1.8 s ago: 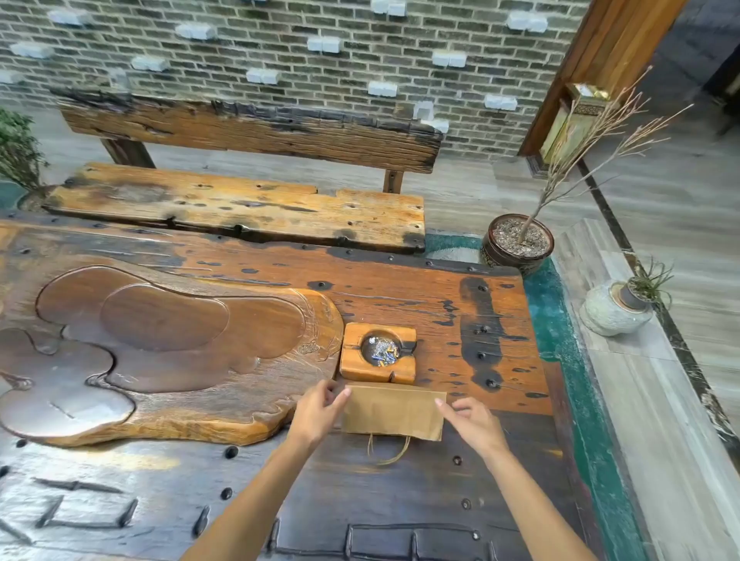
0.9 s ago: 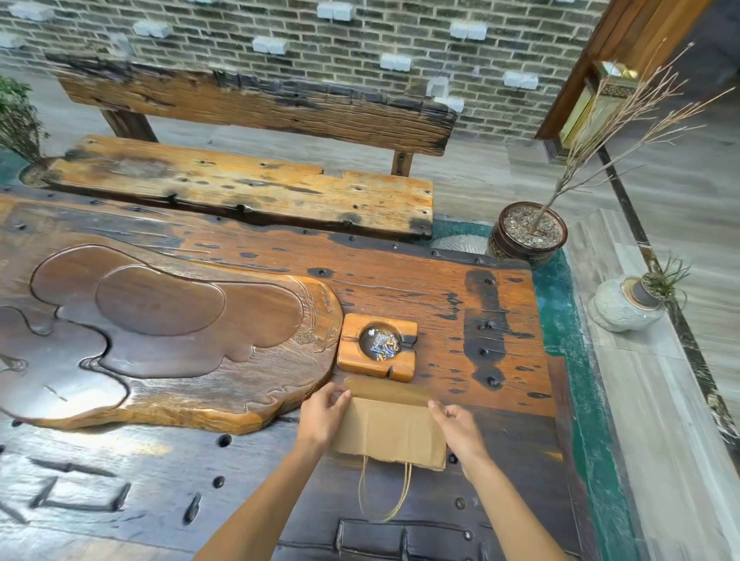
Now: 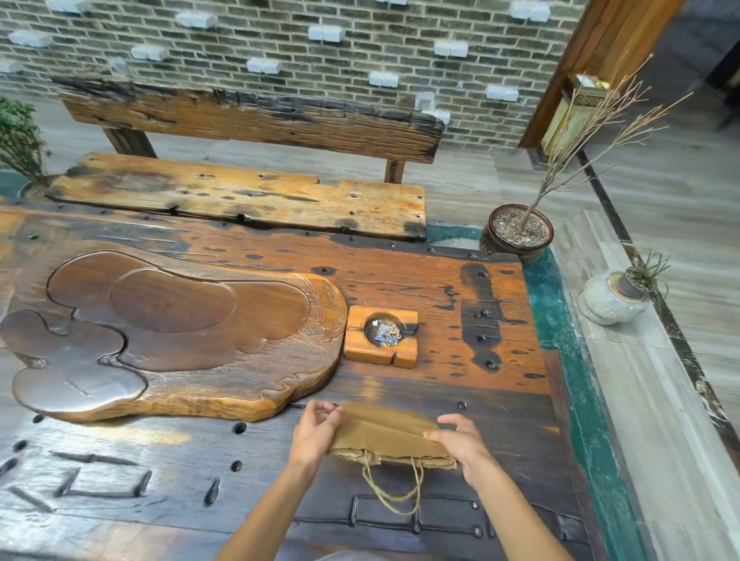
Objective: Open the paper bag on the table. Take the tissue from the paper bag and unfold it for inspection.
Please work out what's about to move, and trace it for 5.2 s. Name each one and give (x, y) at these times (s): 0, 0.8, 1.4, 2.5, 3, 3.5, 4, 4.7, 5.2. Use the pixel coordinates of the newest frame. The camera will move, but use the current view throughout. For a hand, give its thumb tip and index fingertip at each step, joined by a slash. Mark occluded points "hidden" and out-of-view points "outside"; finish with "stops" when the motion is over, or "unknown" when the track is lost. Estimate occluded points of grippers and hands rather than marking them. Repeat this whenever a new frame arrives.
brown paper bag: (388, 436) (390, 465) (390, 467) (385, 469) (385, 464) (386, 452) (394, 444) (403, 449) (405, 445)
left hand: (341, 410)/(336, 414) (372, 442)/(343, 412) (361, 429)/(338, 410) (362, 430)/(338, 407) (350, 437)/(336, 390) (321, 441)/(317, 385) (335, 440)/(322, 393) (356, 444)/(340, 402) (357, 448)/(342, 403)
right hand: (424, 438)/(436, 424) (440, 461)/(440, 458) (431, 439)/(443, 454) (420, 490)/(404, 487) (380, 447)/(372, 429) (417, 442)/(383, 406) (405, 483)/(388, 404) (390, 481)/(398, 437) unknown

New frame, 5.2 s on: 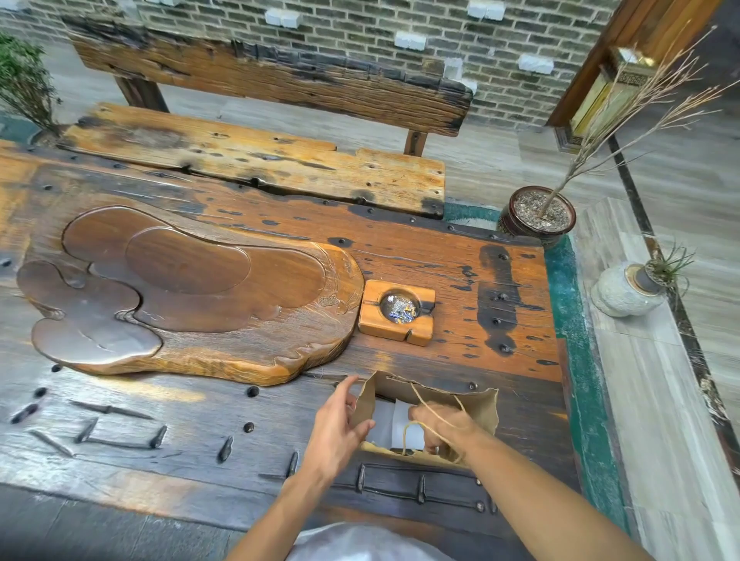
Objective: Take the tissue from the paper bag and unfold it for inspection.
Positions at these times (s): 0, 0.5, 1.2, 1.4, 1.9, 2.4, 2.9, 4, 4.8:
brown paper bag: (422, 422) (420, 424) (422, 423) (422, 419) (432, 421) (443, 459) (457, 475) stops
white tissue: (395, 425) (390, 420) (393, 419) (396, 416) (429, 427) (492, 446) (518, 417) (489, 391) (488, 376)
left hand: (373, 421)/(360, 376) (373, 418)/(361, 372) (374, 420)/(360, 375) (377, 422)/(364, 378) (385, 417)/(374, 372) (442, 423)/(436, 356) (474, 366)/(484, 358) (433, 315)/(451, 316) (419, 323)/(445, 313)

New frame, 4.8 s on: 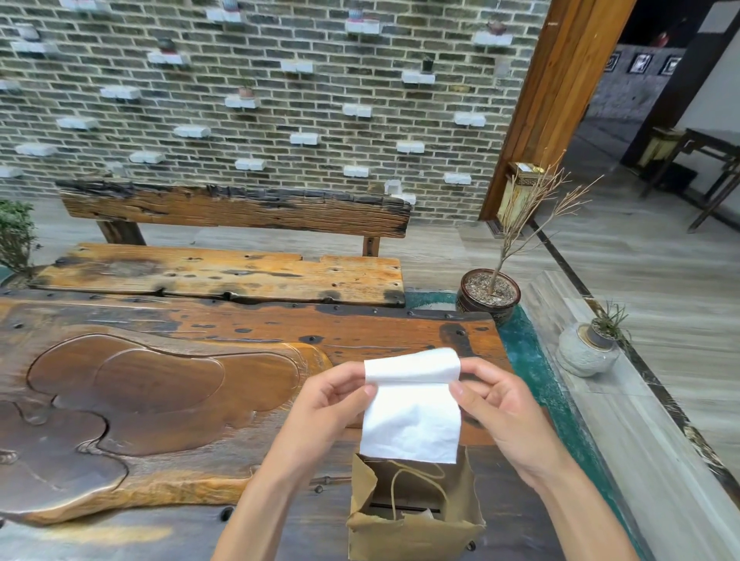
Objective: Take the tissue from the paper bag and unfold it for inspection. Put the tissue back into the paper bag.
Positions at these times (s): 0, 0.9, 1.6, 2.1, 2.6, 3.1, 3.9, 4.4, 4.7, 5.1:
brown paper bag: (414, 509) (414, 509) (414, 509) (414, 509) (414, 509) (414, 509) (414, 509) (413, 500) (399, 495) (389, 480)
white tissue: (412, 407) (413, 407) (411, 397) (409, 397) (405, 409) (415, 421) (499, 487) (465, 500) (428, 478) (406, 493)
left hand: (371, 388)/(389, 375) (393, 376)/(392, 373) (384, 357)/(384, 366) (400, 363)/(397, 367) (386, 373)/(393, 387) (401, 382)/(406, 397) (394, 489)/(399, 475) (392, 507)/(379, 494) (382, 503)/(363, 496) (364, 500)/(345, 492)
right hand: (450, 386)/(437, 367) (437, 385)/(445, 343) (440, 360)/(426, 376) (426, 369)/(425, 371) (419, 374)/(403, 380) (417, 394)/(400, 394) (500, 460)/(493, 467) (458, 471)/(470, 502) (448, 492)/(449, 511) (403, 478)/(412, 487)

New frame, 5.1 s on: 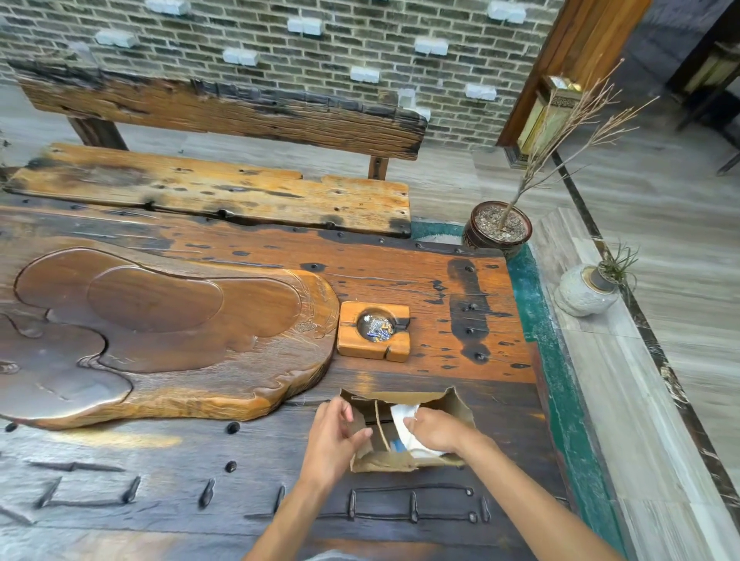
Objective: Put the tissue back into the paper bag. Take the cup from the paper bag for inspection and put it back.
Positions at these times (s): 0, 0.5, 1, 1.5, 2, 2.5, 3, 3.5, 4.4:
brown paper bag: (405, 433) (408, 408) (410, 407) (412, 409) (409, 412) (411, 415) (415, 415) (418, 420) (422, 426)
white tissue: (412, 430) (394, 424) (380, 431) (369, 435) (367, 434) (371, 437) (385, 431) stops
white and blue paper cup: (398, 445) (398, 445) (398, 445) (398, 445) (398, 445) (398, 445) (398, 445) (414, 442) (410, 429)
left hand: (368, 432)/(351, 425) (364, 427)/(351, 414) (361, 423)/(350, 409) (363, 422)/(345, 408) (361, 420)/(346, 406) (365, 417)/(350, 401) (367, 420)/(356, 404) stops
right hand: (408, 414)/(414, 419) (386, 414)/(395, 409) (385, 421)/(375, 423) (371, 427)/(364, 432) (375, 422)/(370, 426) (364, 420)/(358, 432) (397, 410)/(403, 422) (427, 436)/(437, 444) (418, 447)/(423, 437)

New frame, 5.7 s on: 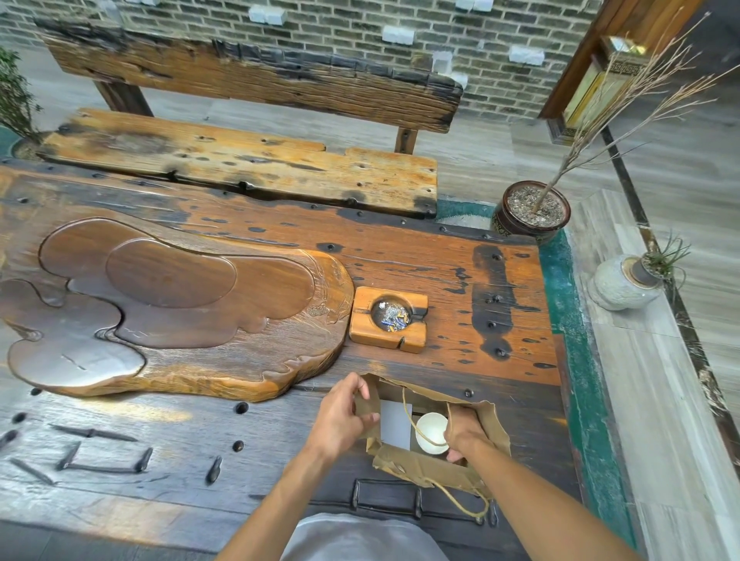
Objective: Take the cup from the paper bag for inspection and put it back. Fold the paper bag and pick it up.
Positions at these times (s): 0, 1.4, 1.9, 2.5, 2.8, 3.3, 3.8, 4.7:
brown paper bag: (434, 435) (441, 428) (445, 428) (449, 434) (442, 435) (431, 448) (427, 444) (422, 435)
left hand: (375, 416)/(365, 402) (404, 417)/(401, 384) (371, 374)/(373, 386) (372, 373)/(397, 399) (394, 395)/(403, 409) (391, 426)/(388, 418) (398, 433)/(399, 420) (407, 430)/(412, 428)
right hand: (453, 427)/(446, 431) (482, 436)/(489, 420) (522, 387)/(518, 400) (502, 387)/(484, 411) (493, 397)/(481, 417) (478, 439)/(472, 422) (456, 440)/(455, 426) (432, 430)/(432, 424)

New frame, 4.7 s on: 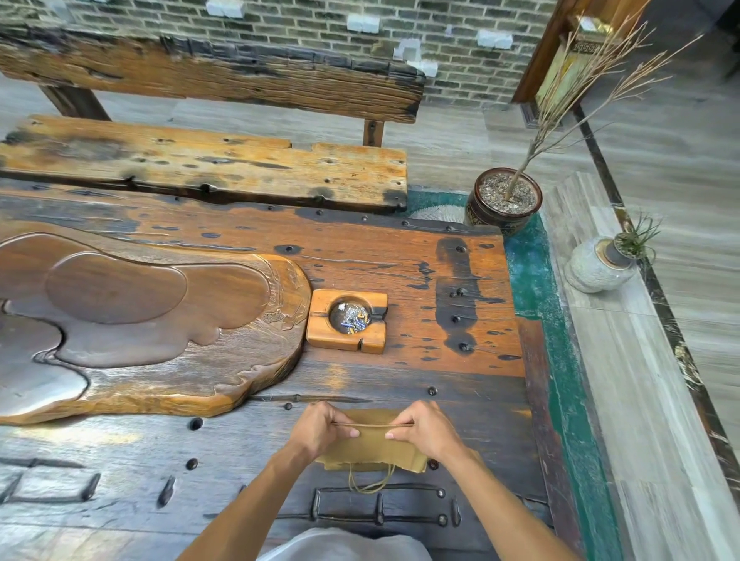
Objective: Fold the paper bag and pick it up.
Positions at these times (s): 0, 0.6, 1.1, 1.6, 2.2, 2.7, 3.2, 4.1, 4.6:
brown paper bag: (372, 442) (373, 441) (374, 443) (374, 417) (382, 329) (399, 216) (374, 190) hidden hidden
left hand: (359, 437)/(362, 435) (340, 441)/(341, 435) (333, 441)/(331, 444) (332, 400)/(309, 412) (312, 288)/(312, 280) (273, 116)/(257, 87) outside unknown
right hand: (383, 436)/(384, 429) (414, 441)/(415, 435) (421, 445)/(422, 439) (424, 406)/(431, 401) (459, 305)/(469, 298) (547, 157)/(559, 141) (631, 49)/(651, 1) unknown

